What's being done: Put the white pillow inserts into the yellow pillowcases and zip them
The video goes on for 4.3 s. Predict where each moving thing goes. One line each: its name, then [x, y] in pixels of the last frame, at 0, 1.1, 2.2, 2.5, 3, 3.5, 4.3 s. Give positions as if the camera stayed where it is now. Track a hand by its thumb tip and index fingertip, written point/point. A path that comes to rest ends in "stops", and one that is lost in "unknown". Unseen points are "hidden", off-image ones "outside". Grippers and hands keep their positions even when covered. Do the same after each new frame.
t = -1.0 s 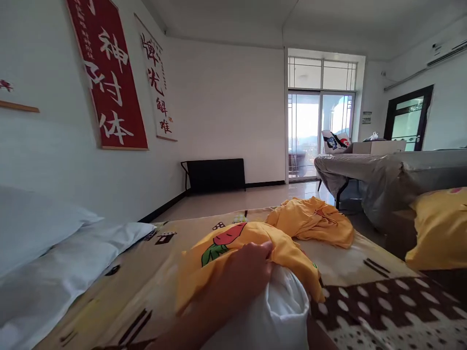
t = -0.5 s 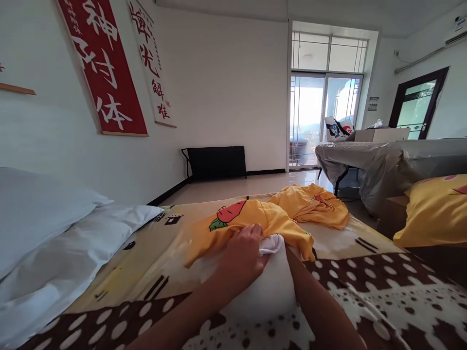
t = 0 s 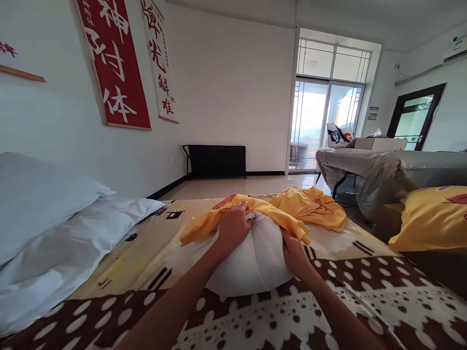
white pillow insert: [252, 259] [240, 242] [263, 238] [281, 236] [286, 239] [283, 234] [315, 239]
yellow pillowcase with carrot print: [244, 210] [259, 206] [261, 197] [268, 205] [270, 204] [265, 197] [296, 202]
left hand: [247, 218]/[249, 213] [268, 235]/[276, 230] [247, 223]/[240, 212] [258, 226]/[253, 209] [259, 213]/[261, 202] [245, 209]/[249, 201] [277, 212]/[281, 204]
right hand: [280, 236]/[273, 225] [273, 224]/[269, 228] [289, 215]/[289, 214] [263, 250]/[259, 245] [244, 262]/[245, 237] [251, 243]/[239, 228] [280, 220]/[274, 215]

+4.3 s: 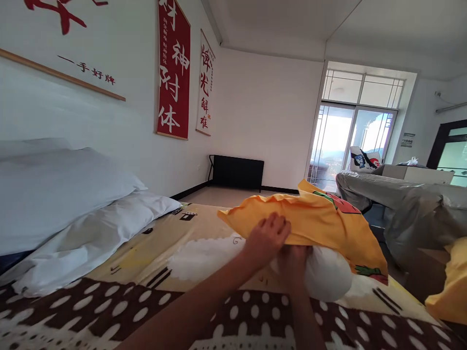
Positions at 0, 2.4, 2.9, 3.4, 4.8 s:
white pillow insert: [321, 272] [214, 264] [220, 252] hidden [240, 233]
yellow pillowcase with carrot print: [303, 224] [192, 229] [201, 226] [210, 224] [200, 244]
left hand: [281, 231]/[286, 224] [263, 247]/[265, 248] [260, 247]/[267, 246] [246, 266]/[260, 258] [230, 260]/[226, 266]
right hand: [284, 241]/[279, 234] [247, 262]/[252, 251] [269, 262]/[267, 257] unknown

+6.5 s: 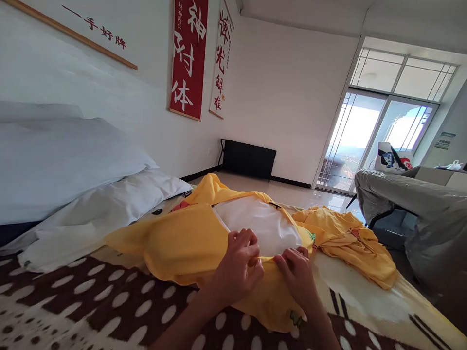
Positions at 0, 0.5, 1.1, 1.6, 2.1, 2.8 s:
white pillow insert: [259, 224] [260, 224] [266, 234] [289, 216] [271, 246] [274, 245]
yellow pillowcase with carrot print: [215, 251] [235, 269] [237, 292] [239, 274] [269, 215] [271, 230]
left hand: [257, 261]/[251, 270] [231, 224]/[223, 232] [232, 233]/[215, 248] [237, 180]/[216, 189] [211, 220]/[204, 226] [215, 210]/[219, 207]
right hand: [277, 255]/[286, 272] [278, 254]/[290, 272] [320, 249]/[326, 268] [329, 222]/[338, 241] [337, 263]/[344, 273] [348, 249]/[346, 244]

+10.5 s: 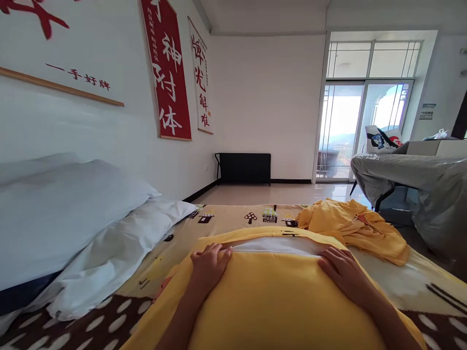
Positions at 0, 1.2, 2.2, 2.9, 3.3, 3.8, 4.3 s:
white pillow insert: [276, 246] [283, 260] [288, 324] [294, 273] [286, 218] [287, 259] hidden
yellow pillowcase with carrot print: [270, 292] [276, 255] [275, 260] [279, 263] [273, 294] [275, 341] [297, 317]
left hand: [227, 249]/[226, 254] [220, 263]/[220, 243] [197, 286]/[209, 280] [223, 258]/[226, 262] [200, 200]/[205, 199] [259, 263]/[257, 252] [279, 217]/[261, 235]
right hand: [320, 263]/[317, 262] [345, 253]/[344, 238] unknown

